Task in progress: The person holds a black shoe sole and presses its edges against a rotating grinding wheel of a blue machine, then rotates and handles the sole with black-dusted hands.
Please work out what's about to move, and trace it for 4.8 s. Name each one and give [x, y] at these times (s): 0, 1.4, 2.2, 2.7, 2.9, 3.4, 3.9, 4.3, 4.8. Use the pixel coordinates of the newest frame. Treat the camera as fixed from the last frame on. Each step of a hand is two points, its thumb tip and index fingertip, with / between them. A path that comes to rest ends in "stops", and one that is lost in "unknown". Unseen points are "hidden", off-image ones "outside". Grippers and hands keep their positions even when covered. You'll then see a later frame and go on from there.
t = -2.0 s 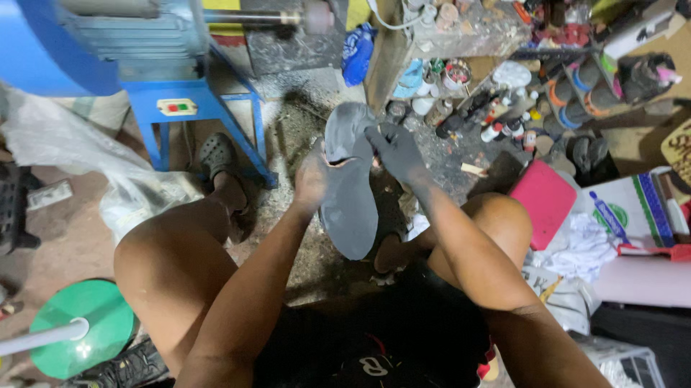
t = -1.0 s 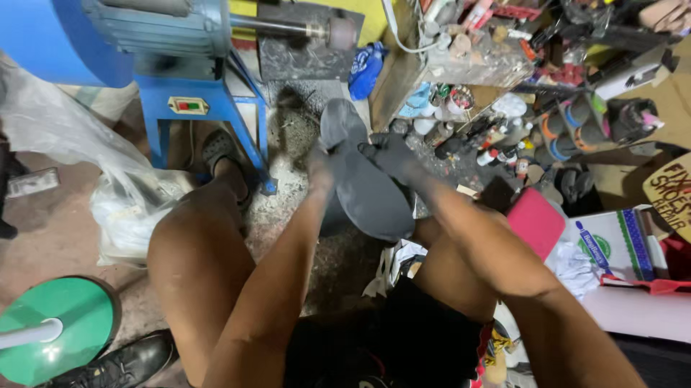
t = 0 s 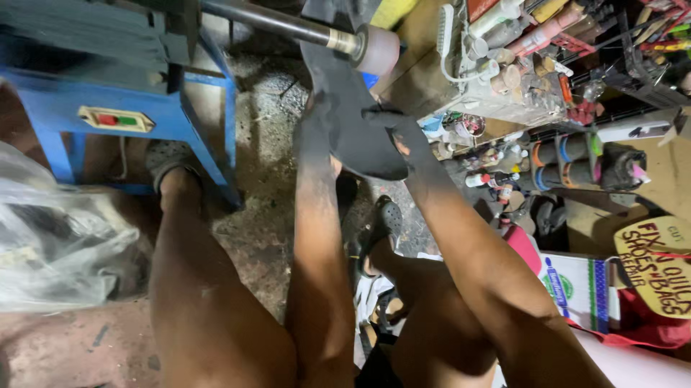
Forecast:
black rubber shoe sole: [345, 97] [353, 124] [355, 147] [357, 159] [359, 163] [353, 151] [357, 152] [363, 156] [369, 139]
left hand: [323, 100]/[326, 83] [323, 98]/[330, 87] [333, 95]/[334, 92] [334, 116]/[335, 103] [326, 121]/[324, 112] [328, 92]/[330, 84] [336, 107]/[332, 85] [340, 120]/[339, 101] [330, 102]/[324, 80]
right hand: [371, 118]/[363, 108] [367, 120]/[347, 100] [356, 110]/[350, 104] [362, 118]/[356, 116] [362, 128]/[357, 127] [355, 103]/[348, 105] [368, 119]/[357, 116] [365, 122]/[355, 120] [348, 121]/[340, 115]

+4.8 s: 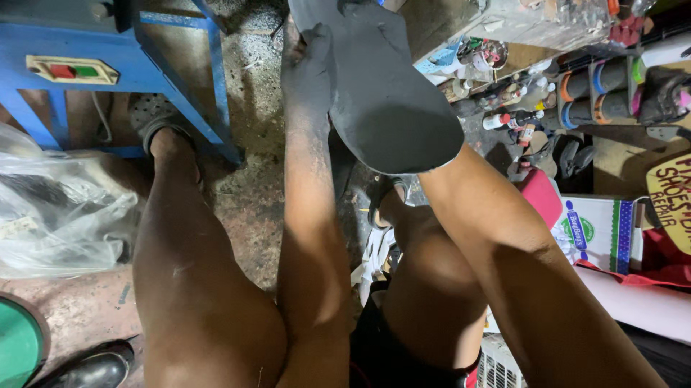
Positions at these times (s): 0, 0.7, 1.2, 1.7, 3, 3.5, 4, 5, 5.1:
black rubber shoe sole: [373, 75] [373, 84] [357, 107] [365, 79] [365, 103] [366, 91] [351, 103] [279, 74] [273, 68]
left hand: [322, 30]/[313, 2] [330, 41]/[320, 16] [335, 48]/[339, 36] [358, 14]/[367, 5] [357, 41]/[360, 26] [347, 22]/[349, 15] [340, 54]/[321, 24] [315, 34]/[337, 34] [316, 25]/[330, 29]
right hand: [348, 56]/[337, 49] [354, 72]/[344, 64] [367, 44]/[361, 35] [369, 37]/[362, 27] [379, 31]/[370, 24] [369, 34]/[362, 26] [371, 29]/[363, 28] [331, 18]/[327, 9] [337, 11]/[332, 5]

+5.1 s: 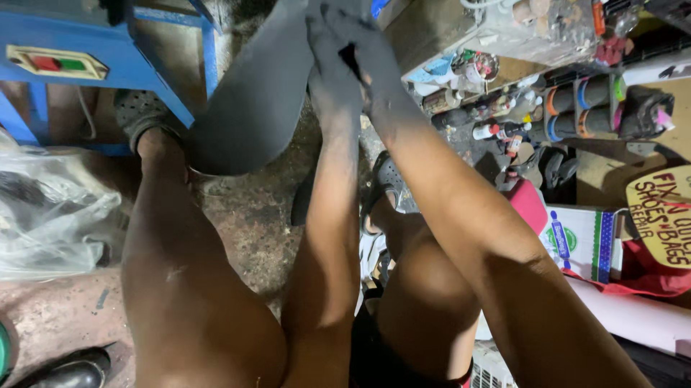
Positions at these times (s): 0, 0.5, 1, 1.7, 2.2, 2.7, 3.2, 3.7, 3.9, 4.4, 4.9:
black rubber shoe sole: [270, 70] [265, 74] [272, 90] [286, 81] [283, 86] [287, 100] [294, 109] [281, 90] [285, 94] [347, 106] [392, 167]
left hand: [315, 29]/[328, 33] [320, 21]/[354, 40] [327, 48]/[348, 42] [320, 44]/[361, 75] [334, 43]/[354, 39] [337, 59]/[350, 46] [333, 81]/[350, 81] [344, 55]/[334, 44] [338, 59]/[345, 54] [401, 116]/[415, 137] [387, 113]/[376, 105]
right hand: [337, 16]/[331, 10] [341, 26]/[335, 19] [323, 48]/[320, 30] [348, 33]/[339, 40] [341, 47]/[337, 47] [334, 54]/[328, 28] [348, 39]/[342, 28] [357, 31]/[346, 19] [349, 55]/[340, 38] [374, 53]/[367, 52] [412, 82]/[392, 84]

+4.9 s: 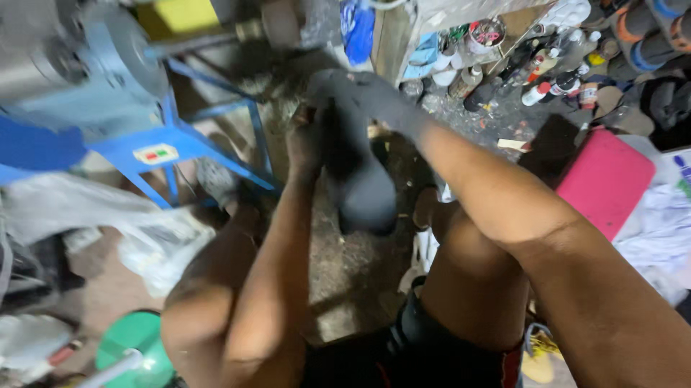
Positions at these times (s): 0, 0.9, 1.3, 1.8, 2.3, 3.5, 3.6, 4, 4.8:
black rubber shoe sole: [351, 153] [305, 109] [302, 106] [300, 120] [304, 112] [298, 105] [297, 109] [304, 112] [298, 116]
left hand: [329, 111]/[325, 108] [270, 56]/[279, 60] [261, 46]/[272, 49] [272, 87]/[277, 76] [272, 57]/[278, 46] [263, 47]/[275, 44] [255, 47]/[267, 43] [277, 72]/[282, 67] [270, 53]/[283, 47]
right hand: [337, 82]/[329, 89] [290, 58]/[281, 52] [292, 54]/[280, 54] [298, 65]/[293, 53] [296, 48]/[283, 49] [295, 49]/[282, 45] [292, 56]/[278, 53] [297, 65]/[289, 60] [296, 55]/[290, 51]

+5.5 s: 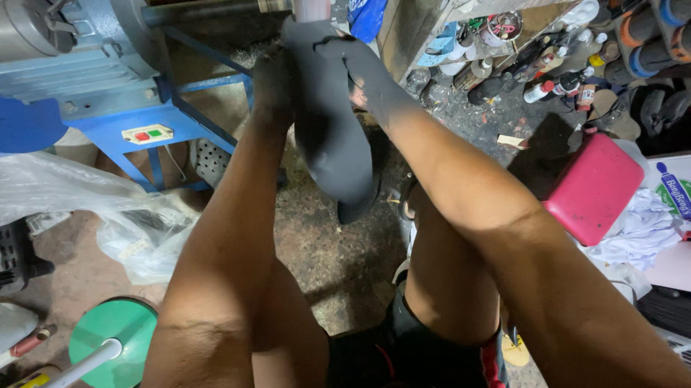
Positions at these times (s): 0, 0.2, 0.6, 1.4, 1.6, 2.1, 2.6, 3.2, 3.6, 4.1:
black rubber shoe sole: [326, 110] [323, 101] [327, 109] [315, 97] [321, 103] [323, 108] [325, 107] [328, 101] [336, 98] [330, 103]
left hand: [292, 62]/[302, 63] [287, 38]/[299, 30] [291, 44]/[303, 38] [275, 39]/[286, 41] [281, 39]/[293, 39] [300, 62]/[303, 64] [292, 46]/[305, 48] [301, 71]/[307, 62] [308, 60]/[313, 55] [302, 75]/[304, 64]
right hand: [323, 48]/[316, 42] [324, 37]/[310, 36] [322, 48]/[311, 43] [312, 50]/[304, 26] [315, 55]/[305, 25] [321, 49]/[310, 40] [322, 47]/[310, 39] [337, 40]/[335, 38] [342, 37]/[338, 35] [341, 47]/[337, 45]

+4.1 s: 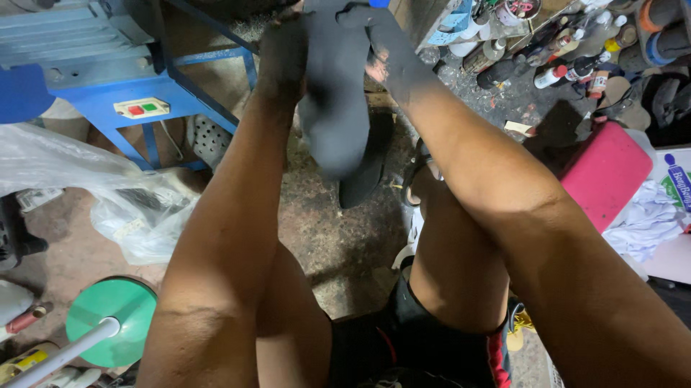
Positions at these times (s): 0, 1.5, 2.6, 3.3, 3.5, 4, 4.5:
black rubber shoe sole: [337, 81] [349, 80] [347, 89] [347, 90] [340, 95] [339, 93] [335, 83]
left hand: [308, 48]/[310, 37] [312, 54]/[312, 42] [306, 60]/[308, 42] [308, 56]/[309, 42] [304, 62]/[305, 50] [308, 49]/[307, 44] [304, 46]/[302, 42]
right hand: [351, 19]/[347, 16] [353, 19]/[350, 20] [357, 20]/[354, 23] [350, 18]/[346, 22] [354, 19]/[349, 24] [347, 15]/[343, 20] [338, 10]/[333, 16]

